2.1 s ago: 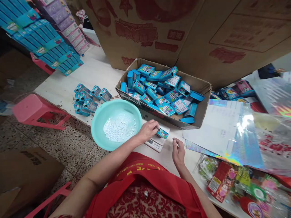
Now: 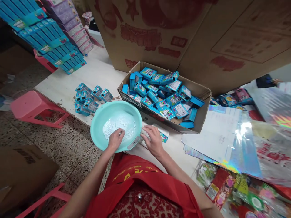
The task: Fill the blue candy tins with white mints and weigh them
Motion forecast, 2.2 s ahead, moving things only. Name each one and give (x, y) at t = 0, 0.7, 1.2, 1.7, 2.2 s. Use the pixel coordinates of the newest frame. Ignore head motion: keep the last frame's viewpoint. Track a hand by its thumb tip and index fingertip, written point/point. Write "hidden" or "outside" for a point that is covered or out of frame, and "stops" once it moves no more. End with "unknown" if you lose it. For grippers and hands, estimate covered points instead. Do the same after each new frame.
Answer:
blue candy tin: (163, 137) (141, 135) (42, 125) (67, 105) (67, 101)
left hand: (124, 132)/(125, 133) (137, 137)/(140, 128) (58, 126)/(50, 127) (79, 111)/(73, 107) unknown
right hand: (142, 134)/(142, 128) (141, 136)/(142, 129) (142, 132)/(144, 125) (136, 129)/(140, 124) (135, 120)/(140, 113)

